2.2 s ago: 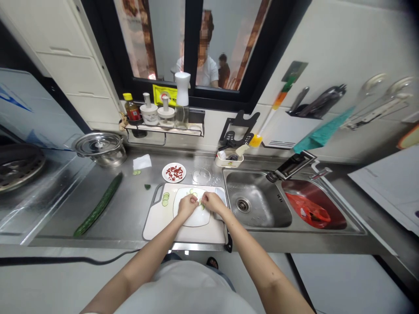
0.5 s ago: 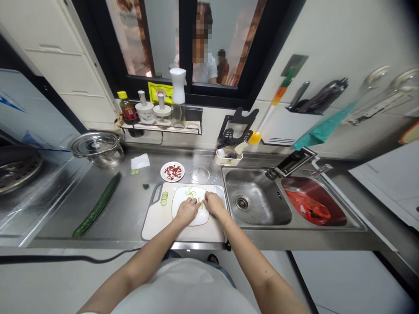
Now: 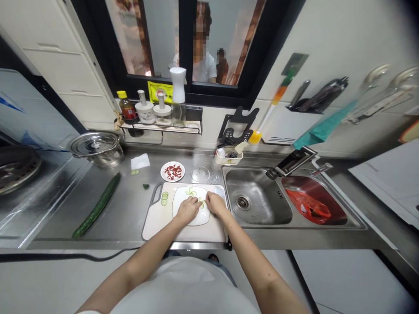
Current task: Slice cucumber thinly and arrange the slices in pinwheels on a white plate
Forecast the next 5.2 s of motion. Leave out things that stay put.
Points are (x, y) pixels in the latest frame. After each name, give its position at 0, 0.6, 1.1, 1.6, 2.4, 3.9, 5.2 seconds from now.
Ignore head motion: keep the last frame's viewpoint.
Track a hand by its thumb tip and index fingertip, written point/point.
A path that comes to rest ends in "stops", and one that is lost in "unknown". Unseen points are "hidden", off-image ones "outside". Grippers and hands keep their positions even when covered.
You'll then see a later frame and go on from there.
thin cucumber slice: hidden hidden hidden hidden hidden (165, 202) (174, 198)
left hand: (198, 207)/(202, 204) (197, 207)/(202, 205) (198, 207)/(202, 206) (197, 206)/(202, 205) (196, 207)/(201, 206) (161, 204)/(160, 200) (172, 195)/(171, 196)
right hand: (208, 199)/(207, 199) (208, 199)/(207, 200) (208, 200)/(207, 200) (209, 199)/(209, 200) (207, 204)/(205, 205) (206, 214)/(203, 211) (200, 209)/(196, 207)

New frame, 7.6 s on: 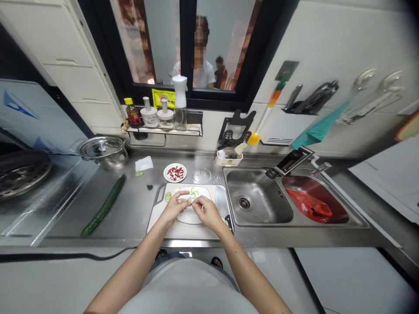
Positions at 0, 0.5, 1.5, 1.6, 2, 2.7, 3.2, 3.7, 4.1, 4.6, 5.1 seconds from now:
thin cucumber slice: (191, 202) (193, 205) (192, 213) stops
left hand: (192, 202)/(190, 193) (194, 203)/(192, 195) (188, 212)/(192, 207) (188, 212)/(192, 207) (188, 212)/(192, 208) (187, 211)/(190, 208) (187, 212)/(190, 209) (188, 212)/(191, 209) (182, 207)/(184, 205) (166, 199)/(164, 197) (167, 198)/(164, 197)
right hand: (194, 204)/(192, 206) (195, 206)/(194, 208) (196, 214)/(194, 217) (196, 214)/(194, 216) (194, 215)/(193, 216) (195, 216)/(194, 217) (194, 217)/(194, 218) (194, 217)/(194, 218) (195, 216)/(194, 215) (197, 214)/(195, 211) (199, 213)/(196, 211)

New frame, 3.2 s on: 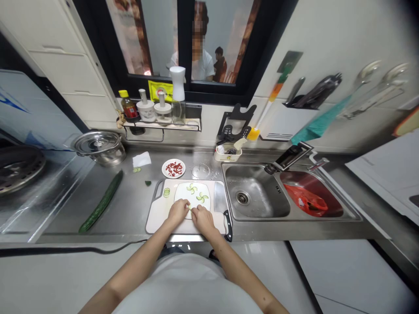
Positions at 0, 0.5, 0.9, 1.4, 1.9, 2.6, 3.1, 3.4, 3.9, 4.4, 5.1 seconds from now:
thin cucumber slice: hidden hidden hidden (167, 193) (166, 193) (172, 193) (182, 193) (186, 194) (186, 196) (187, 198) (189, 198)
left hand: (186, 207)/(189, 204) (187, 207)/(190, 205) (181, 203)/(183, 200) (165, 195)/(162, 193) (166, 194)/(163, 193) (170, 190)/(169, 190) (182, 191)/(180, 189) (187, 194)/(184, 191) (183, 189)/(184, 191) (187, 195)/(187, 190) (189, 197)/(188, 188)
right hand: (193, 212)/(193, 214) (193, 213)/(193, 213) (194, 212)/(193, 210) (196, 210)/(194, 207) (198, 208)/(195, 206) (198, 206)/(195, 205) (191, 194)/(189, 193) (188, 193)/(187, 194) (190, 193)/(189, 196) (190, 196)/(188, 198) (191, 197)/(190, 200)

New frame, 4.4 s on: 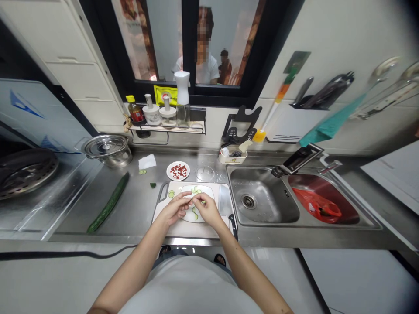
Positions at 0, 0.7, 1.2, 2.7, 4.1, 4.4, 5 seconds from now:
thin cucumber slice: (191, 201) (193, 201) (194, 203) (195, 213) stops
left hand: (191, 198)/(191, 193) (193, 201)/(192, 192) (194, 202)/(194, 195) (191, 212)/(191, 212) (191, 218)/(196, 215) stops
right hand: (194, 199)/(192, 202) (196, 201)/(194, 203) (197, 202)/(196, 205) (199, 209)/(198, 211) (203, 211)/(202, 211) stops

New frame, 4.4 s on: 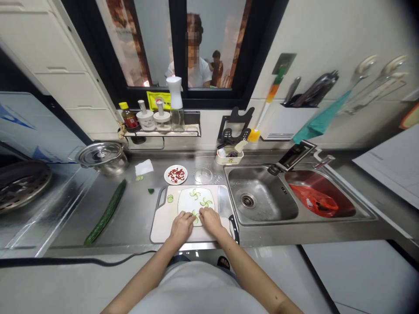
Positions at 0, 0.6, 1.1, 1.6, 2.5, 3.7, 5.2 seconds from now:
left hand: (190, 222)/(196, 218) (190, 222)/(196, 218) (190, 222)/(197, 217) (190, 222)/(196, 218) (191, 219)/(196, 219) (176, 210)/(181, 205) (170, 198)/(169, 199)

